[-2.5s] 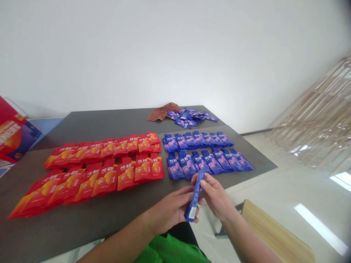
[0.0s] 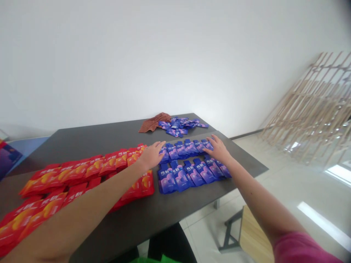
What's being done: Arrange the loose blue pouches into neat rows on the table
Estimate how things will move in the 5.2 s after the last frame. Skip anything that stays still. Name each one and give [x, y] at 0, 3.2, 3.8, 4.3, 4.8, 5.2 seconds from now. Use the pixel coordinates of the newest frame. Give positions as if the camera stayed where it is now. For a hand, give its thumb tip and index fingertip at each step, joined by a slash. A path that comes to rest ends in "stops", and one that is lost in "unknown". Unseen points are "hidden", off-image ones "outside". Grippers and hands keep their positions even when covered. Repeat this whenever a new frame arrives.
blue pouch: hidden [182, 132] [182, 139] [186, 188] [200, 172] [184, 176]
blue pouch: hidden [179, 131] [176, 133] [175, 174] [155, 167] [152, 167]
left hand: [163, 153]/[165, 142] [181, 131]/[180, 130] [175, 139]/[172, 137] [171, 188]/[167, 191] [152, 179]/[152, 175] [147, 179]/[146, 176]
right hand: [205, 148]/[207, 138] [199, 184]/[198, 179] [201, 181]/[204, 173] [196, 196]/[212, 184] [205, 166]/[208, 167] [181, 167]/[182, 166]

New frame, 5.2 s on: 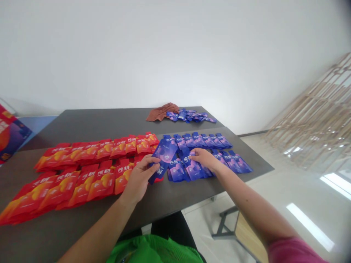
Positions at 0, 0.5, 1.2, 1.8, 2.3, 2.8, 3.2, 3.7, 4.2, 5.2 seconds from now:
blue pouch: [165, 155] [182, 182] [206, 164] [205, 165] [202, 166] [202, 166] [202, 166] [202, 166] [202, 166] hidden
bunch of blue pouches: hidden hidden hidden hidden hidden hidden [197, 116] [194, 103] [180, 121] [167, 154]
left hand: [160, 165]/[159, 162] [174, 187]/[175, 187] [169, 174]/[173, 172] [170, 176]/[174, 176] [152, 164]/[153, 160] [143, 163]/[142, 162] unknown
right hand: [189, 158]/[190, 157] [199, 158]/[193, 156] [211, 165]/[210, 161] [209, 171]/[213, 169] [207, 133]/[210, 126] [195, 125]/[195, 115] [196, 118]/[197, 117] [197, 106]/[199, 106] [188, 125]/[188, 123] [176, 160]/[172, 155]

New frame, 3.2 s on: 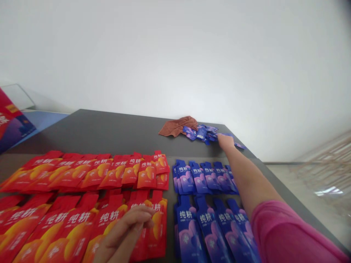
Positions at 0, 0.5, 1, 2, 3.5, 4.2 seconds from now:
bunch of blue pouches: [220, 137] [222, 123] [205, 149] [180, 211] [175, 203] [182, 215]
right hand: [218, 139]/[219, 138] [224, 127]/[227, 126] [215, 157]/[216, 153] [198, 236]/[189, 216] [289, 239]/[278, 217] outside/[240, 244]

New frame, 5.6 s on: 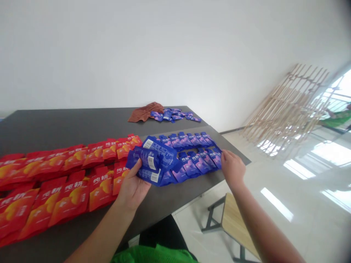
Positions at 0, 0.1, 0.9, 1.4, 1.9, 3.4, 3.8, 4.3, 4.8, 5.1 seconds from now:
bunch of blue pouches: [152, 161] [152, 160] [159, 169] [161, 181] [173, 191] [167, 182] [162, 183] [163, 183] [161, 182] [162, 176]
blue pouch: hidden hidden [174, 166] [201, 175] [188, 176] hidden hidden hidden hidden hidden
blue pouch: hidden hidden hidden hidden hidden [174, 182] [224, 141] [222, 156] stops
left hand: [142, 162]/[147, 151] [142, 162]/[147, 151] [153, 166]/[158, 159] [159, 172]/[167, 164] [174, 185]/[180, 179] [168, 176]/[169, 167] [161, 171]/[165, 167] [162, 171]/[166, 167] [158, 168]/[164, 164] [154, 164]/[162, 159]
right hand: [223, 154]/[220, 151] [217, 159]/[214, 158] [178, 168]/[172, 166] [214, 171]/[205, 170] [196, 173]/[188, 166] [178, 187]/[173, 178] [231, 152]/[228, 147] [226, 161]/[222, 160] [189, 180]/[184, 176] [174, 180]/[170, 183]

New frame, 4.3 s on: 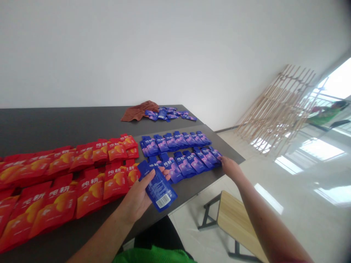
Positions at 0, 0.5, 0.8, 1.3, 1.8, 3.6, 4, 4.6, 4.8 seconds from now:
bunch of blue pouches: [157, 185] [155, 184] [155, 178] [168, 134] [168, 167] hidden hidden hidden hidden
bunch of blue pouches: hidden hidden hidden hidden hidden [155, 114] [161, 98] [139, 151] [137, 175]
blue pouch: hidden hidden hidden hidden hidden hidden hidden [151, 162] [152, 189]
left hand: [156, 172]/[160, 168] [152, 169]/[157, 165] [147, 166]/[156, 160] [136, 165]/[142, 160] [136, 166]/[142, 162] [107, 169]/[111, 169] [113, 167]/[118, 167] [121, 160]/[121, 153] [135, 165]/[136, 157]
right hand: [221, 160]/[217, 159] [184, 181]/[179, 177] [169, 182]/[164, 184] [176, 140]/[174, 140] [164, 180]/[163, 177] [156, 117]/[158, 115] [160, 104]/[163, 103] [143, 151]/[143, 153] [141, 176]/[144, 177]

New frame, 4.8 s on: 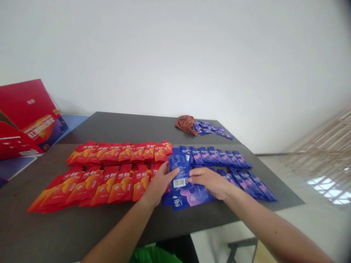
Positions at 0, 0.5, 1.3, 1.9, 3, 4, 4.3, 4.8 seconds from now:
bunch of blue pouches: [181, 179] [165, 161] [170, 164] [171, 165] [179, 172] [181, 173] [182, 174] [185, 175]
blue pouch: [193, 196] [229, 173] [210, 182] [222, 182] [226, 181] stops
left hand: [182, 169]/[180, 162] [164, 160]/[165, 158] [171, 165]/[171, 162] [171, 166]/[172, 163] [181, 172]/[182, 166] [182, 174]/[182, 167] [183, 175]/[183, 168] [185, 178]/[185, 169]
right hand: [186, 181]/[185, 182] [234, 168]/[231, 162] [219, 185]/[218, 180] [230, 185]/[226, 179] [213, 185]/[210, 180] [233, 187]/[226, 182] [240, 196]/[226, 190] [215, 187]/[209, 185]

